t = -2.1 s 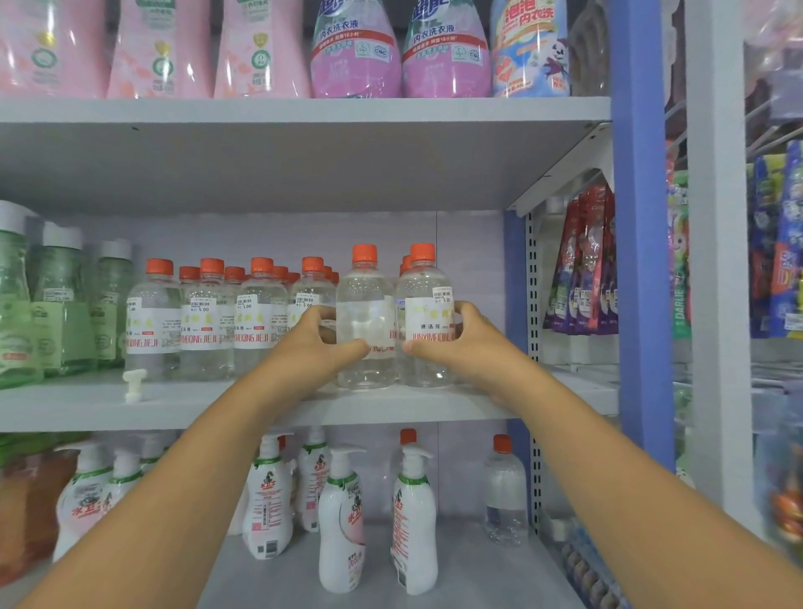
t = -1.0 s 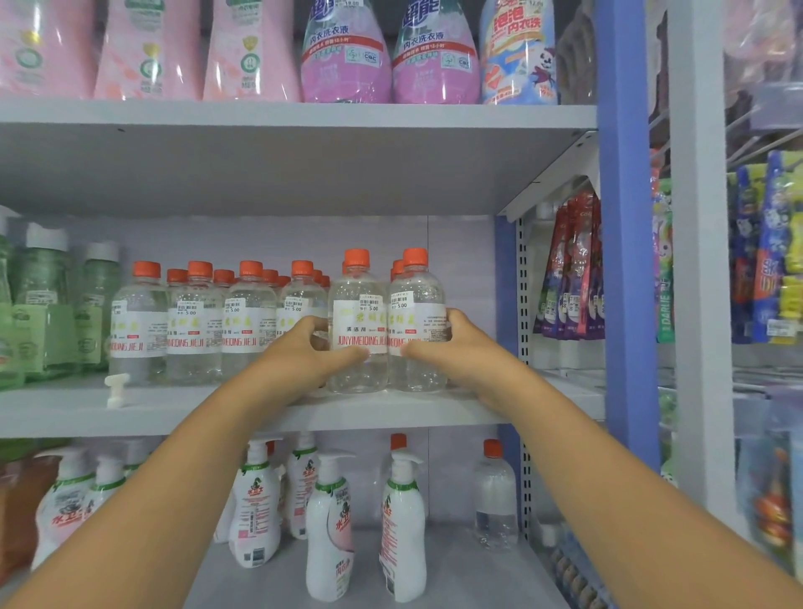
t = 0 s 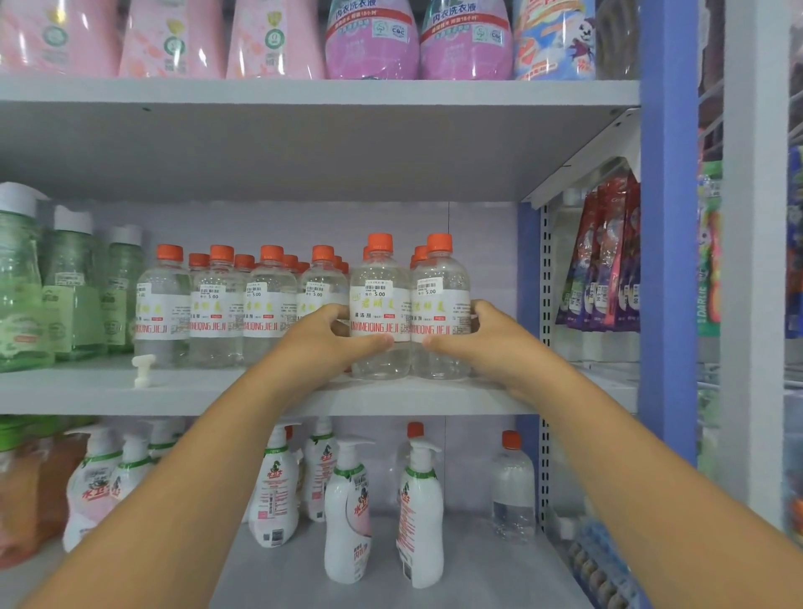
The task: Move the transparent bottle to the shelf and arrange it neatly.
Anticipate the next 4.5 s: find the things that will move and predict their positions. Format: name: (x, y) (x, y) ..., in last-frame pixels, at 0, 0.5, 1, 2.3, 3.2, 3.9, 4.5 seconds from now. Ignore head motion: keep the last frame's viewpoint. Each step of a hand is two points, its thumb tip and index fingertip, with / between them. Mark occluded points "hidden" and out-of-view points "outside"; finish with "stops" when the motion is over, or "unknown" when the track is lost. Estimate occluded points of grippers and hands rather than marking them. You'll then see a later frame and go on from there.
clear bottle with orange cap: (380, 309) (379, 308) (382, 293) stops
clear bottle with orange cap: (412, 452) (412, 452) (412, 452) (412, 452) (414, 470) outside (186, 278)
clear bottle with orange cap: (512, 487) (512, 487) (512, 487) (512, 487) (493, 481) (401, 591) (273, 300)
left hand: (393, 336)/(370, 317) (398, 336)/(369, 316) (360, 513)/(337, 491) (298, 509)/(262, 480) (433, 498)/(405, 480) outside/(210, 568) (219, 292)/(174, 273)
right hand: (422, 337)/(444, 311) (422, 340)/(440, 315) (468, 538)/(474, 522) (386, 497)/(416, 476) (474, 511)/(490, 497) outside/(415, 578) (229, 321)/(294, 299)

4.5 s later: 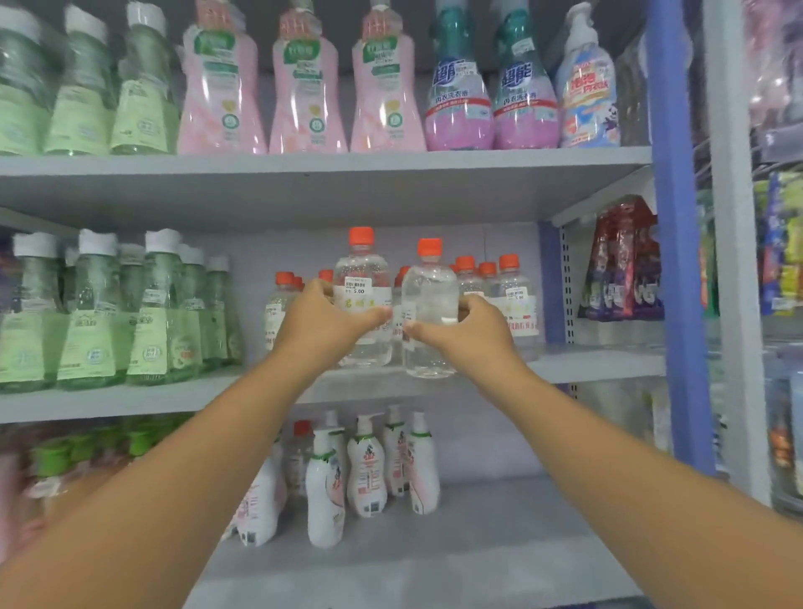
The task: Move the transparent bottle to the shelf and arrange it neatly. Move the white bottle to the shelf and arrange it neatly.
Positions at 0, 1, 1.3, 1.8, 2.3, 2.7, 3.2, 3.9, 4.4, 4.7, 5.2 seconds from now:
clear bottle with orange cap: (363, 299) (372, 319) (373, 319) (373, 319) (376, 318) stops
left hand: (395, 307)/(347, 295) (400, 326)/(350, 309) (393, 326)/(359, 324) (392, 333)/(364, 317) (392, 334)/(362, 312) (390, 333)/(362, 312) (387, 336)/(366, 313) (386, 336)/(366, 317) (390, 336)/(367, 315) (392, 333)/(365, 312) (204, 478)/(202, 470)
right hand: (405, 326)/(435, 309) (394, 326)/(441, 283) (408, 279)/(435, 260) (402, 271)/(415, 276) (408, 269)/(414, 273) (412, 268)/(418, 271) (411, 269)/(412, 268) (503, 325)/(516, 304) (404, 265)/(418, 265) (408, 268)/(417, 267) (327, 481)/(350, 452)

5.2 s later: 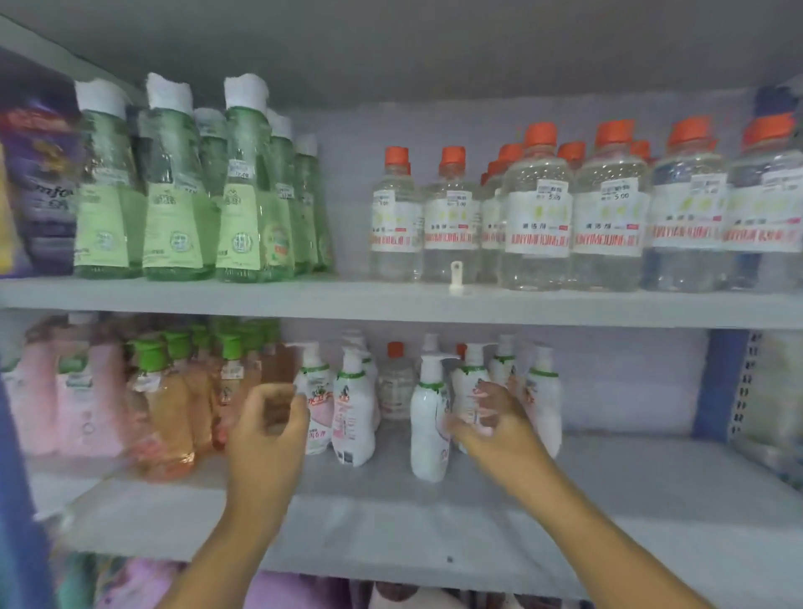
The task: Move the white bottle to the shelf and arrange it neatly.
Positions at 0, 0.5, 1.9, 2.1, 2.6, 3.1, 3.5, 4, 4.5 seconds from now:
clear bottle with orange cap: (395, 383) (395, 383) (395, 383) (399, 387) (408, 398) (411, 449) (395, 468) (363, 96) (389, 209)
clear bottle with orange cap: (459, 358) (459, 358) (460, 390) (464, 401) (505, 437) (501, 441) (497, 461) (495, 91) (460, 209)
white pump bottle: (430, 419) (510, 416) (606, 420) stops
white pump bottle: (353, 408) (347, 401) (289, 428) stops
left hand: (305, 397)/(304, 389) (360, 416)/(339, 392) (370, 429)/(354, 427) (410, 355)/(411, 341) (411, 349)/(405, 351) (415, 397)/(411, 373) (428, 455)/(412, 399) (392, 18)/(396, 25) (429, 155)/(410, 163)
right hand: (445, 418)/(466, 386) (490, 422)/(519, 413) (449, 358)/(466, 370) (453, 369)/(467, 376) (495, 402)/(503, 386) (483, 411)/(495, 394) (476, 453)/(480, 412) (484, 1)/(489, 28) (424, 167)/(472, 167)

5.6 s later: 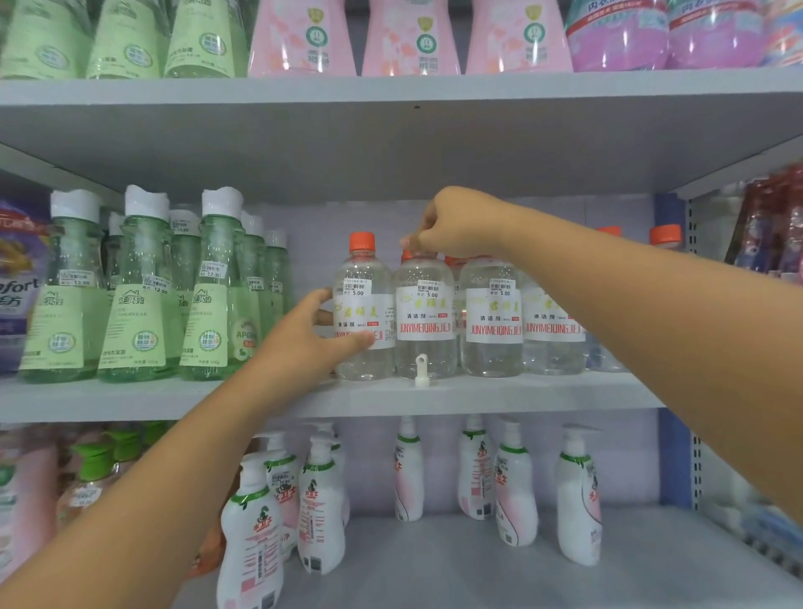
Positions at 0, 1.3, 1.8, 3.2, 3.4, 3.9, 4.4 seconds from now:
white pump bottle: (514, 486) (514, 486) (520, 482) (712, 481) (713, 480) stops
white pump bottle: (578, 499) (578, 499) (575, 491) (758, 508) stops
left hand: (375, 333)/(348, 287) (484, 456)/(485, 439) (539, 519)/(501, 491) (716, 531)/(702, 500) (719, 532)/(706, 505) (476, 494)/(466, 485) (427, 494)/(408, 472)
right hand: (402, 242)/(434, 252) (786, 426)/(782, 418) (563, 535)/(576, 507) (737, 542)/(767, 516) (735, 542)/(771, 517) (577, 527)/(586, 508) (457, 484)/(485, 471)

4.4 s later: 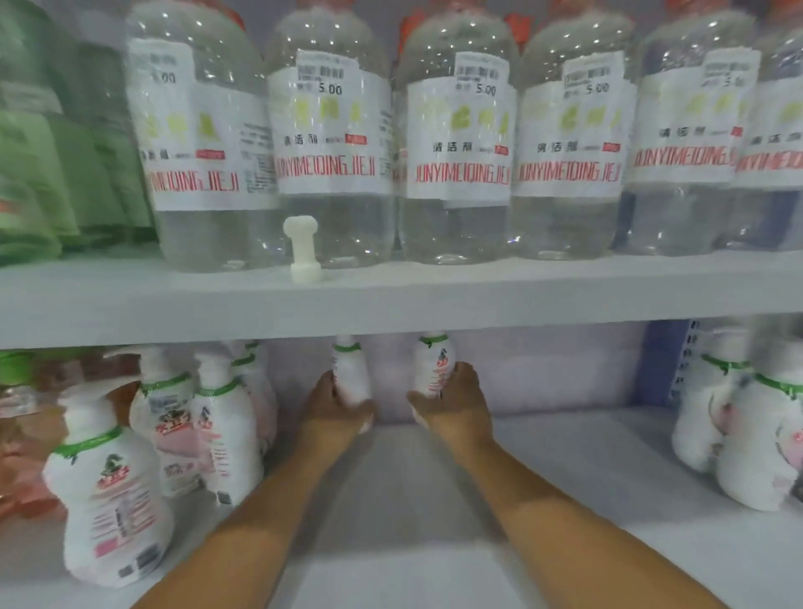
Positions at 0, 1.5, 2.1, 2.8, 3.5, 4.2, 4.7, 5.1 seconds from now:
white pump bottle: (227, 431) (227, 431) (227, 431) (227, 431) (227, 431) (250, 440) (574, 475) (618, 461)
white pump bottle: (434, 373) (692, 439) (702, 431) stops
white pump bottle: (353, 379) (619, 415) (640, 406) (660, 387) stops
white pump bottle: (109, 487) (109, 487) (109, 487) (109, 487) (109, 487) (129, 484) (432, 458) (552, 429)
left hand: (374, 406)/(353, 381) (613, 461)/(611, 428) (636, 453)/(626, 419) (723, 494)/(668, 438) (426, 496)/(379, 475) (142, 519)/(121, 467) (431, 496)/(418, 454) (566, 462)/(542, 421)
right hand: (409, 395)/(444, 378) (663, 485)/(722, 447) (674, 475)/(732, 459) (745, 455)/(763, 419) (506, 513)/(527, 454) (219, 474)/(254, 449) (537, 505)/(598, 509) (601, 517)/(663, 446)

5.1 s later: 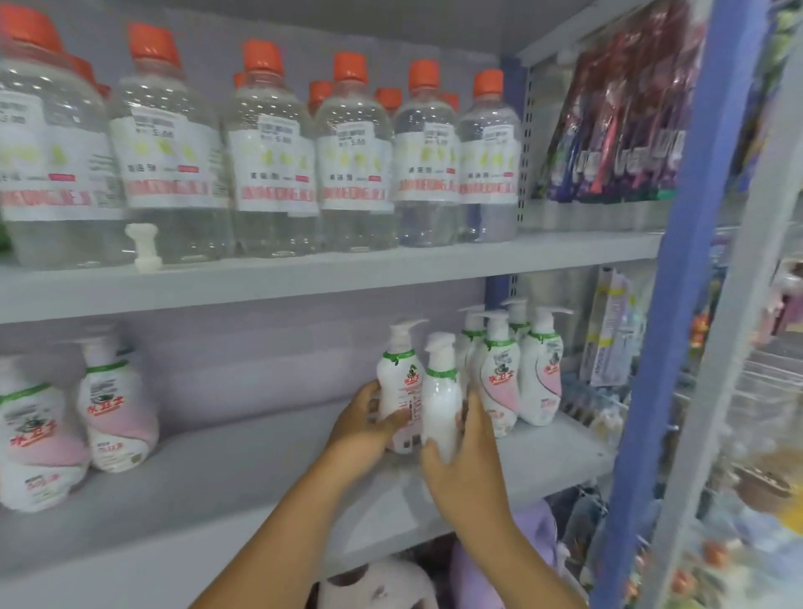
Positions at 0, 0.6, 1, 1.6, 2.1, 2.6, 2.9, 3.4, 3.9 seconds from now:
white pump bottle: (440, 401) (458, 390) (454, 385) stops
white pump bottle: (400, 388) (424, 373) stops
white pump bottle: (34, 436) (34, 436) (34, 436) (34, 436) (34, 436) (34, 436) (38, 432) (184, 410) (338, 381)
white pump bottle: (115, 404) (115, 404) (115, 404) (115, 404) (115, 404) (115, 404) (121, 401) (268, 410) (392, 401)
left hand: (409, 410)/(394, 384) (423, 397)/(425, 374) (421, 395)/(423, 371) (462, 426)/(431, 393) (385, 404)/(347, 383) (43, 467)/outside (37, 463)/(13, 430) (187, 442)/(173, 411) (271, 390)/(254, 367)
right hand: (427, 441)/(466, 384) (432, 420)/(473, 391) (428, 417)/(469, 391) (522, 392)/(538, 367) (471, 412)/(485, 380) (148, 438)/(187, 399) (74, 427)/(133, 407) (238, 437)/(266, 422) (365, 428)/(400, 399)

